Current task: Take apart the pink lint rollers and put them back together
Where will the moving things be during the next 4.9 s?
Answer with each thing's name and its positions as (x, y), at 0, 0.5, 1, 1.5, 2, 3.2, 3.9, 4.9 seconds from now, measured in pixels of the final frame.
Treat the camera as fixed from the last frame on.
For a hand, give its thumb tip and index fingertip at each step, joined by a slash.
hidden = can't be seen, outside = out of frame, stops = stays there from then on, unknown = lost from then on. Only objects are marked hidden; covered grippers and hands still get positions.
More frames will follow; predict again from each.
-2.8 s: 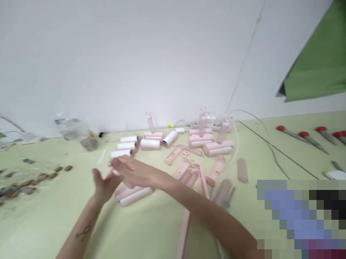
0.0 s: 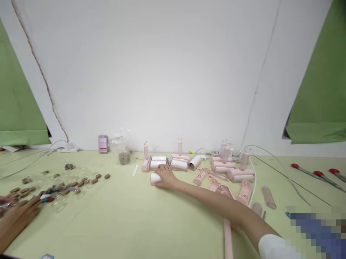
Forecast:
white adhesive roll: (158, 178) (195, 186) (197, 187) (195, 184) (193, 194) (178, 187) (191, 196) (186, 193)
translucent pink roller cover: (157, 183) (196, 190) (195, 185) (172, 182) hidden (173, 194) stops
round pink end cap: hidden hidden hidden hidden (183, 182) (169, 180) hidden hidden
round pink end cap: hidden hidden hidden hidden (189, 198) (195, 194) hidden (190, 208)
right hand: (156, 186)/(154, 173) (194, 174)/(188, 183) (202, 174)/(191, 181) (197, 172)/(189, 176) (194, 177)/(184, 185) (196, 176)/(189, 181) (189, 204)/(189, 176) (254, 204)/(250, 207)

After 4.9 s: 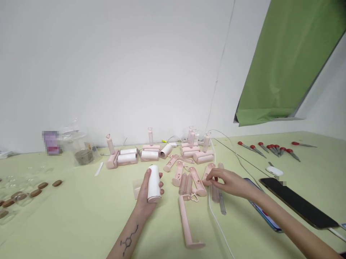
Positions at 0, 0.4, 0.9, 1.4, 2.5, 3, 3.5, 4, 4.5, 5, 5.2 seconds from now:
white adhesive roll: (154, 183) (151, 181) (150, 182) (150, 181) (154, 182) (151, 181) (145, 182) (149, 186) (159, 188) (165, 191) (168, 195)
pink roller frame: (185, 222) (185, 222) (185, 222) (185, 222) (185, 222) (185, 222) (173, 236) (181, 192) (176, 188) (176, 195) (178, 201)
pink roller frame: (178, 174) (178, 174) (174, 179) (170, 169) stops
round pink end cap: (155, 199) (151, 197) (151, 196) (154, 202) (154, 196) (149, 194) (144, 192) (154, 197) (164, 203) (168, 210) hidden
left hand: (153, 170)/(156, 170) (150, 168)/(154, 169) (148, 169)/(154, 170) (147, 168)/(151, 170) (150, 170)/(160, 173) (150, 172)/(157, 174) (143, 173)/(149, 175) (145, 175)/(149, 177) (156, 177)/(157, 175) (165, 179)/(159, 171) (169, 181)/(163, 173)
right hand: (211, 181)/(208, 184) (186, 165)/(180, 165) (180, 178)/(171, 177) (172, 171)/(167, 167) (164, 199)/(151, 198) (158, 202)/(145, 198) (169, 231)/(152, 230) (169, 179)/(166, 171) (164, 163)/(162, 164) (168, 167)/(167, 170) (167, 168)/(166, 172)

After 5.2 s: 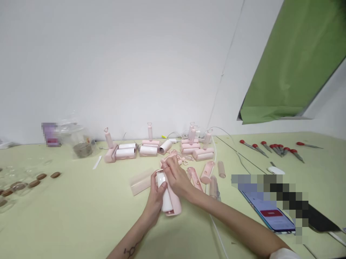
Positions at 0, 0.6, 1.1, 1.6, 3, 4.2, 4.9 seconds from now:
white adhesive roll: (164, 193) (164, 185) (168, 192) (170, 193) (136, 189) hidden (147, 196)
translucent pink roller cover: (141, 183) (141, 183) (141, 183) (141, 183) hidden hidden (147, 201)
pink roller frame: (175, 198) (168, 193) (174, 199) (175, 201) (136, 185) hidden (144, 189)
pink handle tube: (173, 183) (173, 183) (173, 183) (173, 183) (173, 183) (156, 172) (141, 178)
left hand: (166, 179)/(160, 170) (167, 196)/(168, 179) (175, 212)/(174, 180) (173, 211)/(176, 182) (134, 199)/(135, 183) unknown
right hand: (164, 165)/(163, 169) (175, 187)/(175, 187) (182, 196)/(180, 197) (183, 195)/(184, 197) (133, 190)/(131, 182) (159, 163)/(155, 158) (139, 175)/(139, 170)

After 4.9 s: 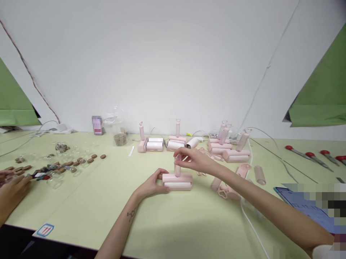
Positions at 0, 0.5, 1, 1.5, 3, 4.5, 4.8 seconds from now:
white adhesive roll: (178, 185) (178, 186) (178, 189) (180, 190) (180, 190) (147, 161) (146, 158)
translucent pink roller cover: (178, 189) (179, 189) (178, 193) (179, 193) (180, 194) (148, 163) (148, 160)
pink roller frame: (177, 178) (176, 179) (178, 181) (181, 182) (183, 182) (145, 156) (144, 153)
pink handle tube: (178, 166) (179, 168) (177, 169) (180, 171) (181, 172) (142, 146) (142, 144)
pink hanging loop cap: (202, 173) (201, 172) (200, 171) (195, 155) hidden (141, 136) (141, 134)
left hand: (169, 191)/(169, 176) (172, 195)/(166, 180) (169, 190)/(163, 165) (193, 166)/(183, 168) (177, 157)/(184, 170) (146, 162)/(140, 156) (144, 159)/(129, 153)
right hand: (176, 163)/(175, 160) (176, 161)/(185, 159) (195, 166)/(195, 165) (190, 158)/(191, 154) (170, 156)/(164, 161) unknown

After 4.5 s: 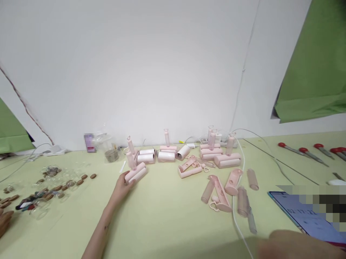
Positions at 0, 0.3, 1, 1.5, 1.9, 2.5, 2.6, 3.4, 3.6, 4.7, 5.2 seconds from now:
white adhesive roll: (167, 155) (167, 155) (166, 173) (188, 195) (188, 196) (195, 184) (190, 187) (187, 206) (189, 206) (181, 185) (153, 185)
translucent pink roller cover: (167, 160) (167, 160) (163, 175) (180, 190) (171, 189) stops
round pink end cap: hidden hidden hidden hidden hidden (181, 170) (179, 171) (175, 182) (176, 183) hidden hidden
round pink end cap: hidden hidden hidden hidden hidden (184, 180) (179, 183) (175, 201) (176, 202) (178, 202) (155, 198)
left hand: (136, 178)/(130, 172) (133, 175)/(118, 170) (152, 171)/(149, 166) (185, 171)/(184, 171) (170, 175)/(171, 172) (171, 188)/(163, 171) (172, 185)/(170, 173) (171, 183)/(180, 176) (174, 187)/(182, 178) (173, 196)/(163, 172) (153, 172)/(155, 176)

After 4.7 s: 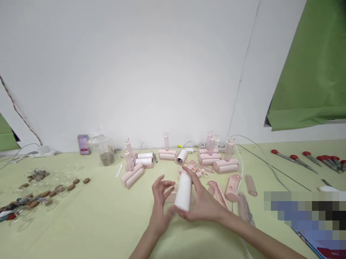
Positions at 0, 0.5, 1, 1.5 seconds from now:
pink roller frame: hidden (184, 179) (191, 186) (190, 197)
white adhesive roll: (184, 191) (153, 192) (165, 185) (177, 192)
round pink end cap: (181, 210) (155, 206) (171, 194) (183, 209)
left hand: (177, 204)/(165, 178) (154, 177)/(155, 182) (161, 172)/(161, 176) (173, 177)/(173, 175)
right hand: (182, 214)/(183, 169) (185, 181)/(187, 179) (186, 164)/(181, 169) (181, 171)/(175, 175)

